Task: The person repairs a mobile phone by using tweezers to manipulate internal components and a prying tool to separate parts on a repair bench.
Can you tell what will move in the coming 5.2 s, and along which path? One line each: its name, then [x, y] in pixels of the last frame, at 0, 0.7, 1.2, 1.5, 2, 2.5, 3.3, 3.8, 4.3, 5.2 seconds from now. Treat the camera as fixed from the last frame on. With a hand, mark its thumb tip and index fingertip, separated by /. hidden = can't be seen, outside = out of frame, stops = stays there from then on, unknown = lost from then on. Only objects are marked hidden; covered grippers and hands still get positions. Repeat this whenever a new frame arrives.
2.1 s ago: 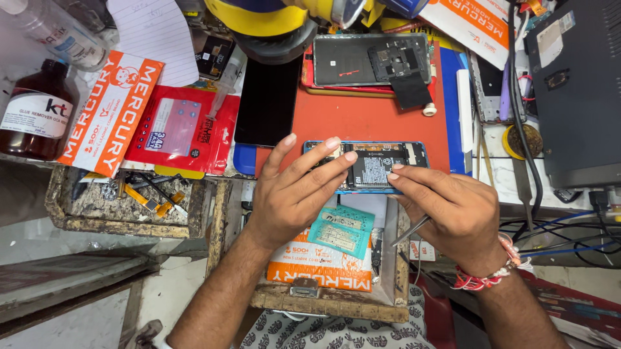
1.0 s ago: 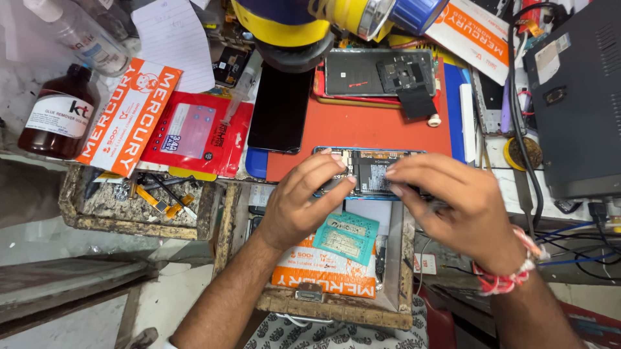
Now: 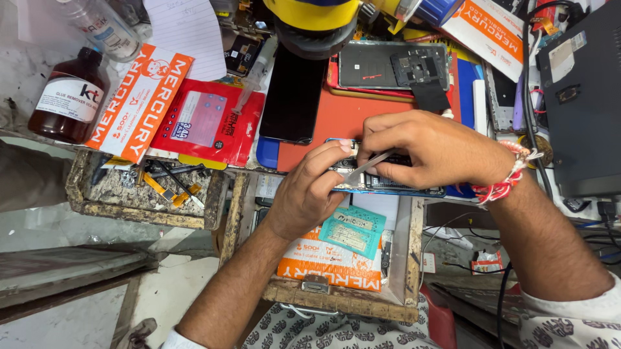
blue phone with exposed internals: [383, 171] [384, 172] [385, 172] [384, 171] [385, 170] [384, 166] [387, 161] [393, 152] [387, 152] [386, 152]
metal tweezers: [374, 163] [372, 163] [371, 164] [370, 164] [369, 151] [411, 140] [483, 189] [466, 147] [459, 140] [459, 142]
left hand: [348, 181]/[341, 172] [346, 182]/[340, 172] [352, 183]/[340, 172] [352, 183]/[339, 172] [354, 183]/[340, 172] [349, 183]/[355, 172] [366, 178]/[366, 169] [363, 161]/[369, 153] [363, 160]/[371, 152] [366, 156]/[369, 150]
right hand: [378, 172]/[366, 165] [379, 171]/[366, 164] [381, 169]/[366, 163] [380, 170]/[366, 161] [371, 171]/[359, 160] [396, 151]/[389, 154] [424, 184]/[433, 178] [424, 161]/[424, 148] [420, 160]/[423, 151] [417, 157]/[421, 150]

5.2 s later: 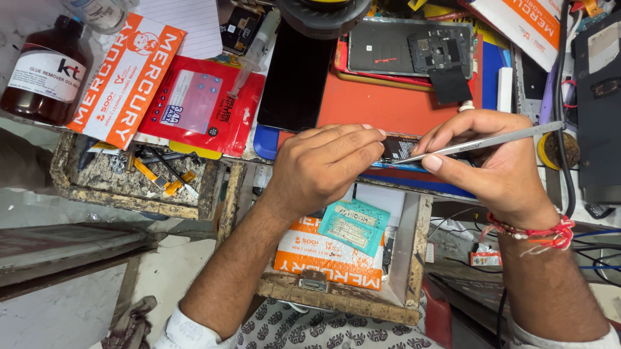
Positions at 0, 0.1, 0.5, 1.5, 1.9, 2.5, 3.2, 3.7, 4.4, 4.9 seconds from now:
blue phone with exposed internals: [394, 150] [394, 150] [394, 150] [403, 149] [403, 143] [402, 139] [401, 138] [407, 140] stops
metal tweezers: [479, 143] [480, 143] [478, 143] [476, 123] [471, 115] [468, 110] [470, 111] stops
left hand: [371, 154]/[376, 147] [372, 155]/[377, 147] [371, 155]/[376, 148] [382, 160]/[369, 144] [379, 152]/[369, 142] [377, 147]/[365, 139] [380, 146]/[368, 134] [383, 146]/[372, 137] stops
right hand: [429, 158]/[435, 150] [430, 159]/[435, 151] [429, 156]/[434, 150] [429, 142]/[435, 134] [429, 130]/[434, 120] [431, 126]/[435, 116] stops

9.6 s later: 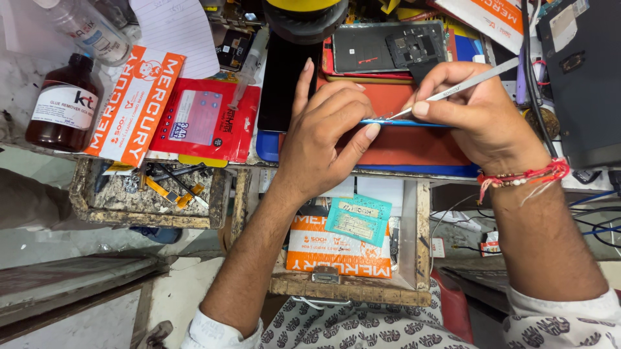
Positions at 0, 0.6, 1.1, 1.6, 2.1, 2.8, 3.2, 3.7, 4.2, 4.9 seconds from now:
blue phone with exposed internals: [398, 122] [399, 126] [399, 128] [343, 217] [349, 254] [361, 240] [366, 239] [365, 247] [365, 245] [386, 267]
metal tweezers: [454, 89] [542, 132] [495, 147] [385, 330] [404, 123] [403, 135] stops
left hand: [378, 127]/[371, 125] [371, 128]/[363, 123] [326, 167]/[292, 102] [343, 233]/[339, 174] [363, 260]/[367, 208] [381, 261]/[379, 222] [381, 259]/[379, 232] [383, 262]/[383, 240] [379, 264]/[377, 233] [357, 302]/[387, 246]
right hand: [421, 109]/[422, 100] [501, 117]/[482, 111] [447, 129]/[457, 122] [377, 285]/[375, 249] [409, 145]/[412, 124] [369, 246]/[367, 242] [372, 245]/[373, 238] [395, 252]/[374, 238] [383, 275]/[382, 257] [367, 301]/[363, 298]

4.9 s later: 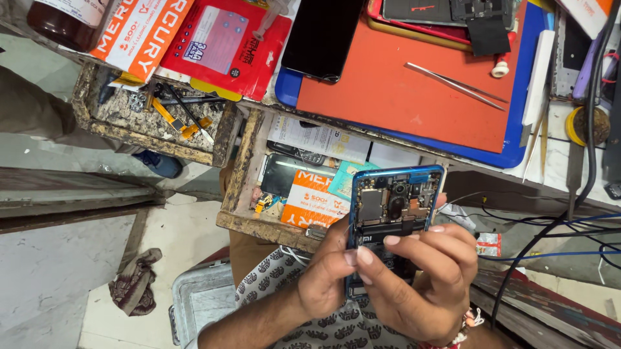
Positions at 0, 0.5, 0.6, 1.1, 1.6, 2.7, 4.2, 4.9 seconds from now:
blue phone with exposed internals: [391, 231] [393, 237] [396, 240] [402, 242] [462, 291] hidden [390, 218] [394, 216]
left hand: [352, 259]/[396, 211] [342, 239]/[395, 219] [338, 245]/[397, 222] [341, 246]/[394, 227] [343, 239]/[401, 227] [335, 235]/[416, 232] [379, 238]/[405, 199] [382, 229]/[404, 206]
right hand: [361, 262]/[359, 256] [361, 267]/[359, 256] [362, 268]/[363, 258] [360, 273]/[364, 262] [369, 273]/[375, 270] [364, 247]/[380, 230] [394, 222]/[439, 200] [392, 215]/[438, 191]

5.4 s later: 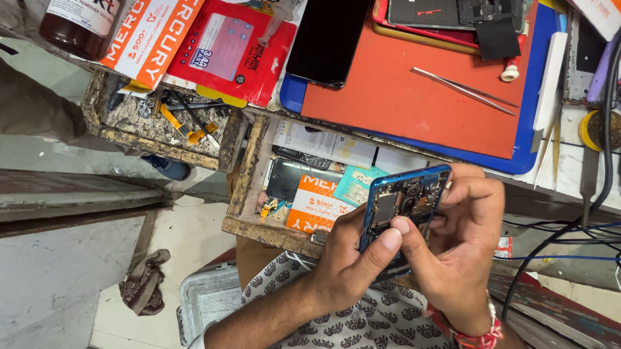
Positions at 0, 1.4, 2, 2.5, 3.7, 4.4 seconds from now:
blue phone with exposed internals: [403, 225] [386, 178] [431, 145] [428, 117] [417, 115] [438, 112]
left hand: [394, 236]/[413, 210] [377, 219]/[395, 147] [378, 168]/[386, 161] [388, 148]/[395, 133] [386, 145]/[369, 152] [398, 109]/[389, 86]
right hand: [399, 220]/[448, 201] [371, 249]/[405, 183] [427, 198]/[428, 153] [435, 174]/[418, 129] [429, 168]/[414, 124] [501, 92]/[513, 91]

